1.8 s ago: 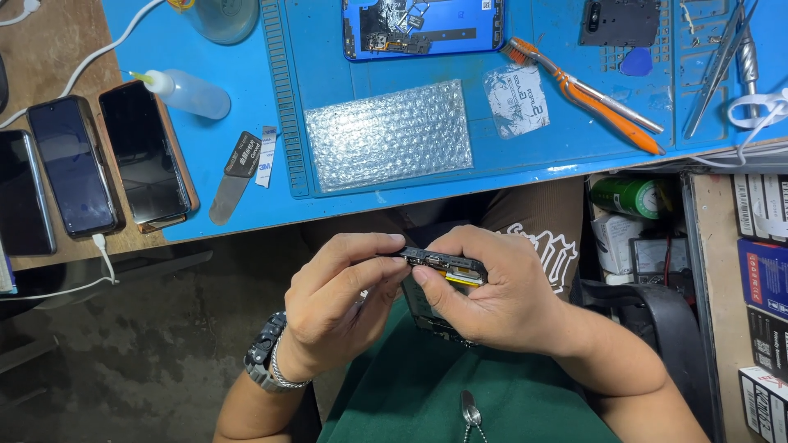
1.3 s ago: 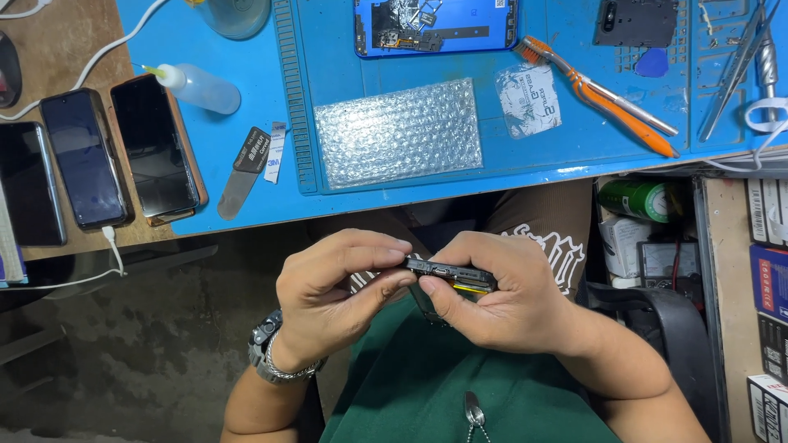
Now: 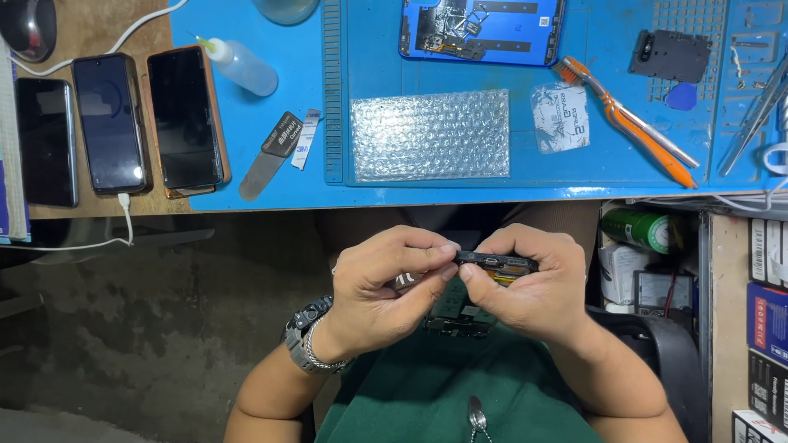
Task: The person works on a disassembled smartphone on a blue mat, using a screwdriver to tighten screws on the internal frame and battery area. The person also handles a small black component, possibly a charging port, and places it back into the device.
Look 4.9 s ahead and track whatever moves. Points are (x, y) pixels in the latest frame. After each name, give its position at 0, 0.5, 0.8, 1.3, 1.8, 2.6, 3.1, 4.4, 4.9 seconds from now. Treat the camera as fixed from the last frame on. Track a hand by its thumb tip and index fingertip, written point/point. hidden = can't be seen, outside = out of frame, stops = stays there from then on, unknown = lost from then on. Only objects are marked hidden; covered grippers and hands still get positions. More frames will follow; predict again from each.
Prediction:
left hand: (450, 266)/(459, 253) (453, 273)/(458, 260) (450, 273)/(455, 257) (450, 270)/(453, 253) (450, 268)/(453, 251) (448, 269)/(450, 249) (447, 264)/(447, 244) (441, 261)/(443, 243) (454, 270)/(454, 253)

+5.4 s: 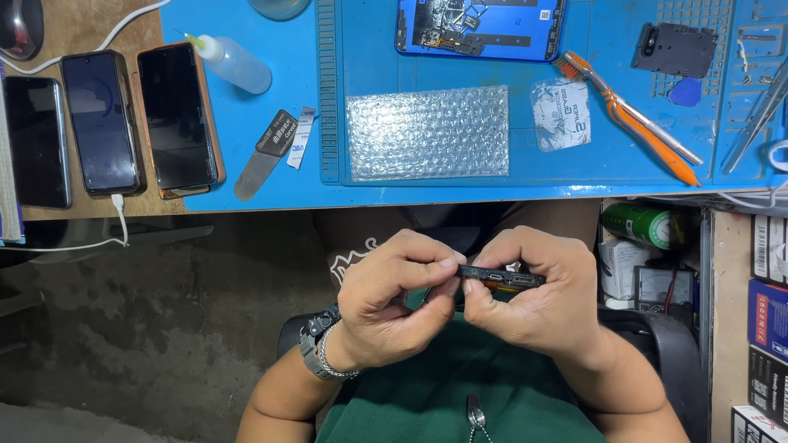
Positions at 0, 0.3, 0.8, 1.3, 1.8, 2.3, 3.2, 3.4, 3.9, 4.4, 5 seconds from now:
disassembled smartphone with exposed battery: (496, 282) (498, 285) (488, 289) (471, 286) (476, 229) (492, 161) (443, 219) (441, 218) (446, 183) (437, 135) (431, 141)
left hand: (454, 283)/(452, 270) (457, 285)/(452, 270) (453, 276)/(445, 265) (448, 249)/(431, 198) (250, 170)/(213, 147) (254, 224)/(221, 200) (398, 224)/(391, 211) (406, 224)/(396, 206) (391, 190)/(367, 160) (348, 145)/(332, 101) (352, 162)/(350, 111)
right hand: (468, 279)/(478, 276) (465, 281)/(479, 280) (462, 281)/(477, 280) (464, 252)/(470, 250) (525, 179)/(524, 180) (560, 137)/(559, 142) (529, 216)/(550, 215) (528, 212)/(542, 213) (522, 185)/(535, 163) (511, 137)/(525, 110) (500, 141)/(518, 110)

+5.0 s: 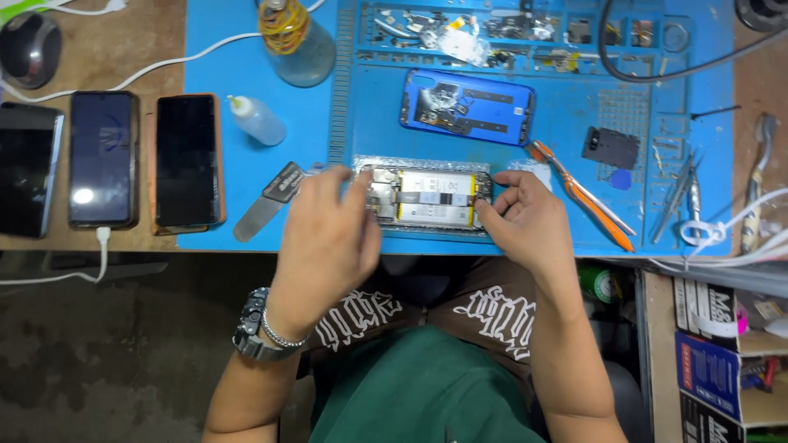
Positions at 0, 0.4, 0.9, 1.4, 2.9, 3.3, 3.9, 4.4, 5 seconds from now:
small black phone component: (442, 122) (442, 122) (442, 122) (442, 122) (464, 106) (464, 107) (458, 112) (475, 99) (471, 111)
left hand: (364, 214)/(369, 172) (452, 231)/(464, 194) (456, 227)/(478, 191) (456, 234)/(480, 192) (430, 113)/(424, 85) (464, 103)/(453, 93) (439, 98)/(444, 99) (425, 110)/(433, 105) (467, 110)/(471, 95)
right hand: (484, 205)/(497, 181) (516, 204)/(511, 183) (508, 214)/(503, 203) (502, 221)/(486, 209) (479, 120)/(479, 117) (479, 122)/(477, 116) (480, 126)/(474, 121) (493, 117)/(488, 114) (485, 120)/(485, 116)

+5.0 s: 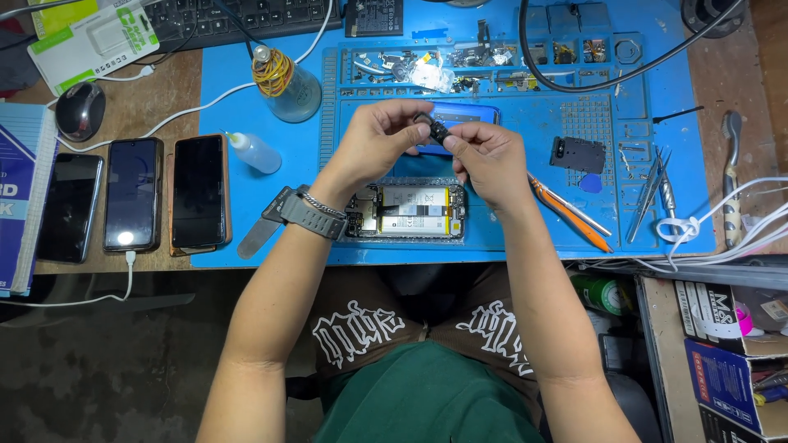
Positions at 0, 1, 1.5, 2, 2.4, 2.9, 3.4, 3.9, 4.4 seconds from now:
small black phone component: (435, 129) (467, 200) (455, 210) stops
left hand: (427, 128)/(431, 116) (441, 253)/(445, 217) (436, 247)/(445, 221) (435, 247)/(450, 225) (429, 249)/(449, 227) (427, 249)/(449, 227) (428, 250)/(450, 229) (430, 246)/(449, 229) (434, 247)/(444, 237)
right hand: (450, 137)/(450, 133) (479, 184)/(475, 175) (463, 191)/(456, 182) (461, 192)/(453, 184) (459, 203)/(451, 183) (460, 205)/(454, 185) (464, 207)/(456, 179) (462, 214)/(456, 192) (459, 222)/(457, 194)

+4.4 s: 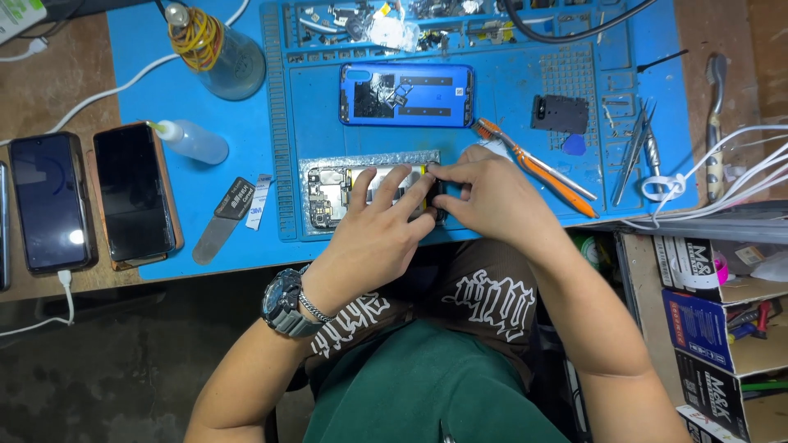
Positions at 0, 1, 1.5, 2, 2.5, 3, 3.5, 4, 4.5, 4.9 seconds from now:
silver precision screwdriver: (651, 154) (651, 154) (651, 154) (651, 154) (675, 139) (698, 124) (553, 151) (469, 126) (408, 66) (375, 58)
left hand: (414, 231)/(424, 220) (412, 239)/(433, 216) (416, 243)/(433, 218) (415, 242)/(431, 215) (417, 249)/(425, 224) (421, 250)/(424, 219) (430, 257)/(426, 225) (428, 250)/(431, 216) (428, 234)/(426, 209) (424, 226)/(425, 209)
right hand: (439, 202)/(434, 170) (567, 161)/(559, 154) (475, 193)/(461, 180) (458, 182)/(432, 168) (591, 161)/(574, 138) (676, 152)/(678, 159) (564, 156)/(578, 154) (477, 116)/(494, 86) (397, 79)/(434, 15) (375, 69)/(395, 9)

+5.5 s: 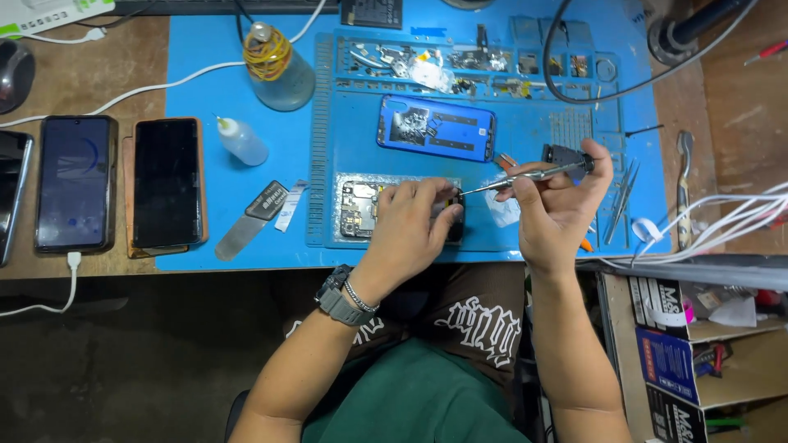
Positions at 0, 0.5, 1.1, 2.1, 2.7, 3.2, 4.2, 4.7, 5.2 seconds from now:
silver precision screwdriver: (532, 176) (525, 192) (537, 205) (619, 224) (585, 242) (556, 213) (494, 173) (489, 168) (486, 168)
left hand: (457, 208)/(448, 192) (463, 213)/(460, 207) (458, 214)/(457, 210) (500, 218)/(495, 218) (503, 225)/(488, 226) (472, 234)/(462, 206) (461, 251)/(454, 213) (462, 250)/(454, 213) (462, 257)/(452, 215)
right hand: (520, 177)/(592, 141) (508, 195)/(570, 164) (512, 209)/(585, 183) (577, 222)/(674, 212) (542, 244)/(629, 229) (525, 218)/(594, 194) (490, 178)/(483, 153) (480, 173)/(480, 146) (482, 181)/(479, 149)

